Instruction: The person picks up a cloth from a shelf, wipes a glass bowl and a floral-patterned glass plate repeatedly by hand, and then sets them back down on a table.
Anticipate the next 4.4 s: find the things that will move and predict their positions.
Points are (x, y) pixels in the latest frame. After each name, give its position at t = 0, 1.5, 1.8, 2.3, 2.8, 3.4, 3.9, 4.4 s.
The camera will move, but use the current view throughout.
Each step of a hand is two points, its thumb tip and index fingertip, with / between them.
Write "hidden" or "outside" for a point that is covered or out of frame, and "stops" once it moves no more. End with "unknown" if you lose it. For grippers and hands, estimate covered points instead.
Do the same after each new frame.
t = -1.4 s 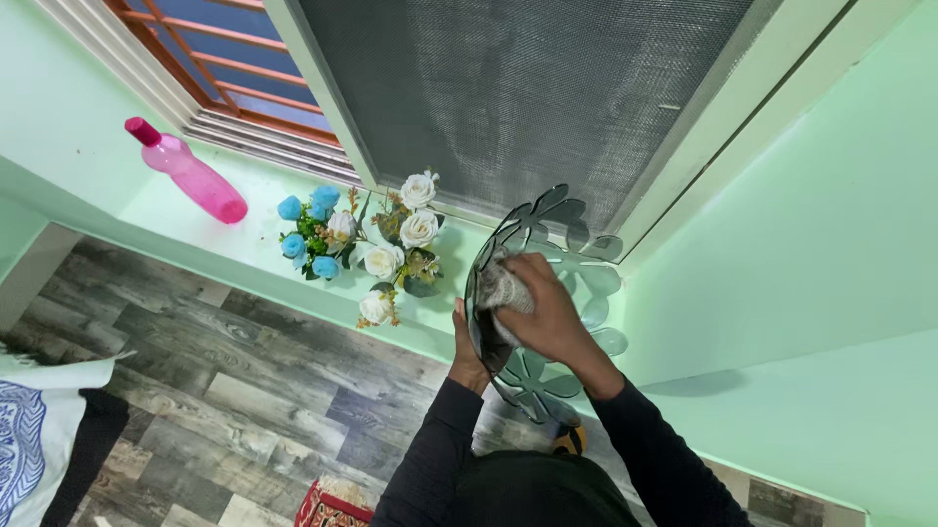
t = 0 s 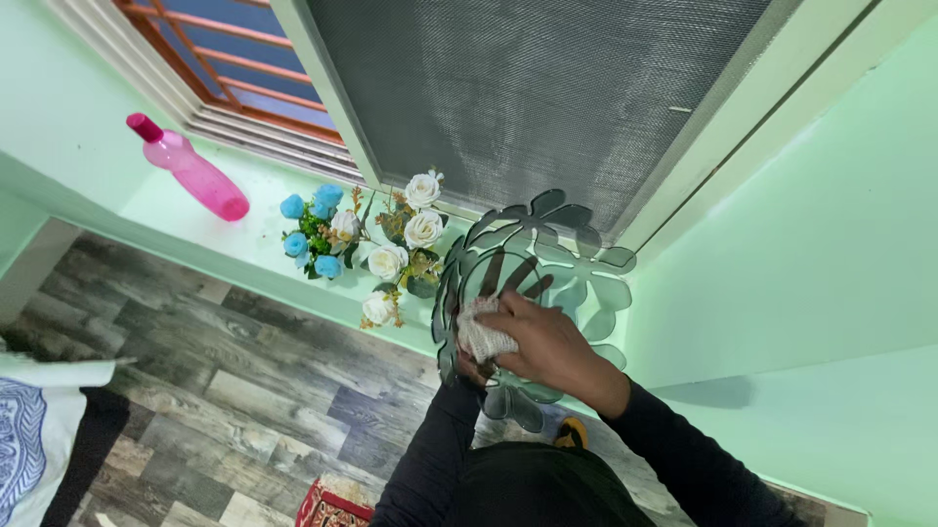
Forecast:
floral-patterned smoky glass plate: (520, 305) (512, 335) (495, 316) (449, 349) (463, 423) outside outside outside
beige woven cloth: (484, 329) (504, 298) (460, 344) (577, 323) (582, 364) (486, 478) outside outside
left hand: (479, 295)/(505, 279) (464, 310)/(497, 285) (460, 305)/(486, 269) (394, 334)/(445, 294) (395, 426)/(402, 385) outside outside outside
right hand: (501, 347)/(482, 306) (508, 345)/(494, 299) (473, 365)/(462, 321) (562, 324)/(585, 279) (553, 371)/(542, 330) (463, 496)/(449, 468) outside outside

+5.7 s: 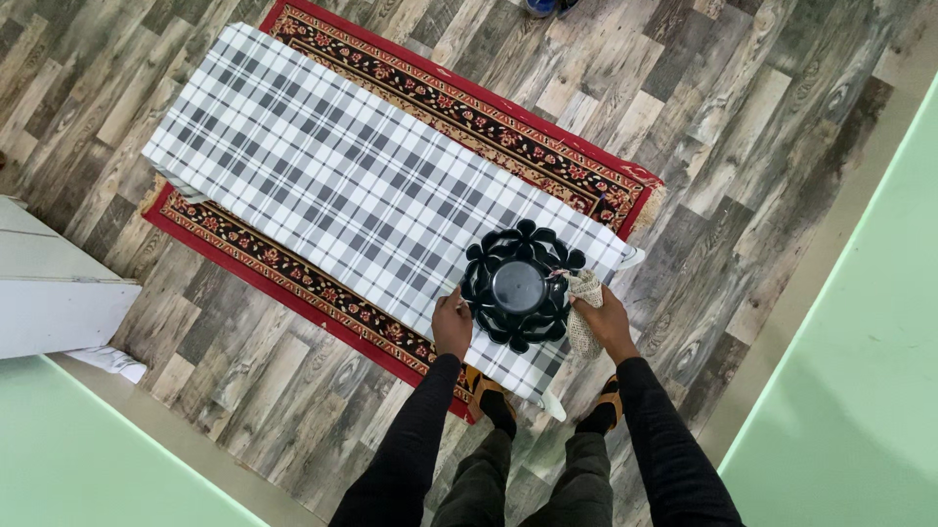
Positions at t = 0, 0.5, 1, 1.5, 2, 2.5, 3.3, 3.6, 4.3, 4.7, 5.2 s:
floral-patterned smoky glass plate: (517, 285) (517, 288) (520, 288) (521, 287) (524, 290) (548, 304) stops
beige woven cloth: (583, 307) (581, 307) (582, 310) (584, 310) (590, 318) (630, 393) outside outside outside outside outside
left hand: (465, 305)/(459, 286) (463, 309)/(458, 289) (462, 312)/(458, 287) (464, 310)/(459, 287) (474, 315)/(459, 294) (587, 414)/(584, 374) outside/(911, 499) outside outside/(863, 499) outside outside
right hand: (573, 298)/(583, 285) (573, 300)/(584, 284) (572, 300)/(581, 286) (573, 301)/(582, 285) (582, 309)/(593, 292) (636, 391)/(649, 367) outside outside outside/(916, 511) outside/(759, 511) outside

